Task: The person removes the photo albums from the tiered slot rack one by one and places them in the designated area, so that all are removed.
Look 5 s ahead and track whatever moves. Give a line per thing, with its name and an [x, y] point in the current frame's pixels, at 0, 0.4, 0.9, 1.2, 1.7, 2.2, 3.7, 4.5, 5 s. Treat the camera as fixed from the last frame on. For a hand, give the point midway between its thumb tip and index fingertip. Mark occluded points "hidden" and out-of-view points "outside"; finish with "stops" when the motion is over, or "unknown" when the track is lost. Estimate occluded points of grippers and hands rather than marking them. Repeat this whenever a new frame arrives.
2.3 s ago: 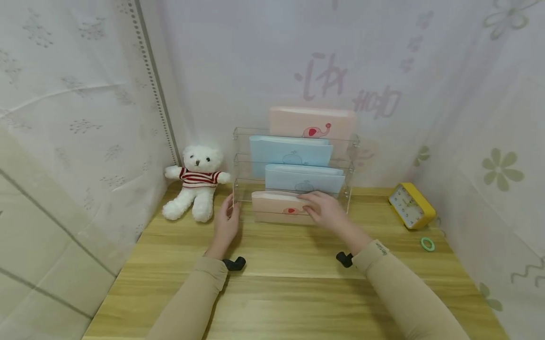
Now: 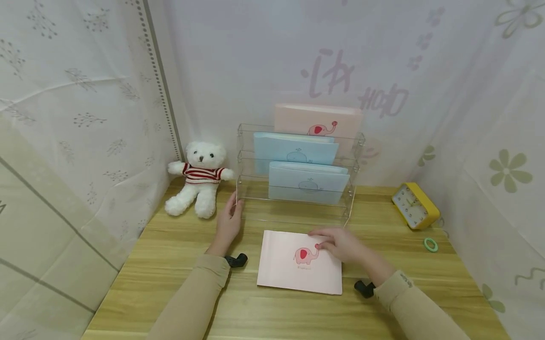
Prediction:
pink elephant photo album: [301, 263] [300, 279] stops
blue whale photo album: [307, 183] [307, 183] [307, 183] [307, 183] [307, 183] [307, 184] [305, 181] [302, 228] [301, 228]
right hand: [308, 243] [305, 260] [305, 260] [318, 216] [340, 174] [329, 169] [322, 173] [310, 216] [310, 217]

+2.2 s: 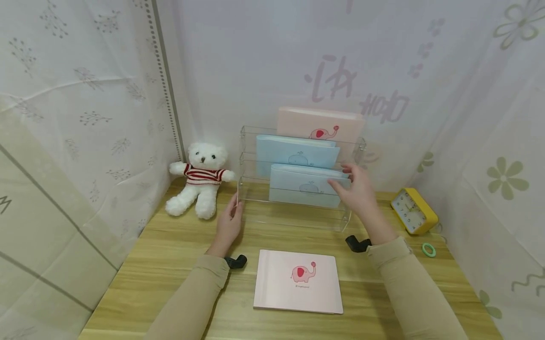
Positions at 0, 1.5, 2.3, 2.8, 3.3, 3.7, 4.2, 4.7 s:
pink elephant photo album: [298, 280] [298, 280] [298, 280] [298, 280] [298, 296] [297, 304] stops
blue whale photo album: [308, 186] [307, 183] [302, 230] [301, 230] [298, 240] [296, 247] [295, 251] [295, 252]
right hand: [330, 172] [323, 175] [310, 218] [310, 219] [307, 225] [304, 232] [302, 240] [303, 239]

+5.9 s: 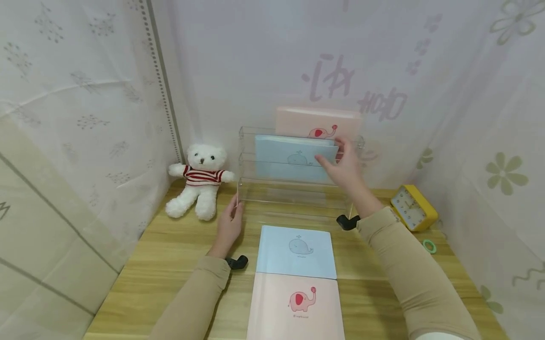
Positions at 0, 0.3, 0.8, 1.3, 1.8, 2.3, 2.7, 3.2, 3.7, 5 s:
blue whale photo album: [295, 159] [295, 158] [294, 159] [316, 142] [362, 185] [402, 187] [397, 194] [374, 202] [368, 211] [361, 212]
right hand: [322, 145] [316, 144] [310, 145] [344, 140] [397, 198] [431, 208] [420, 211] [391, 209] [380, 210] [375, 225]

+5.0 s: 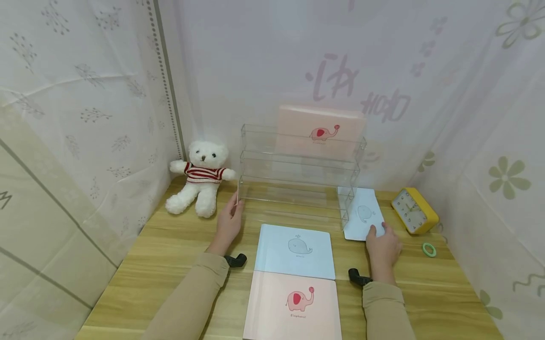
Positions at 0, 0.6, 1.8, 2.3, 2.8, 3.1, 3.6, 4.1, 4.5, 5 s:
pink elephant photo album: [319, 133] [319, 133] [316, 132] [314, 131] [317, 119] [323, 115] [335, 176] [354, 224] [377, 249] [383, 262]
right hand: [375, 227] [372, 229] [323, 116] [317, 117] [327, 109] [340, 105] [346, 164] [359, 213] [378, 236] [375, 245]

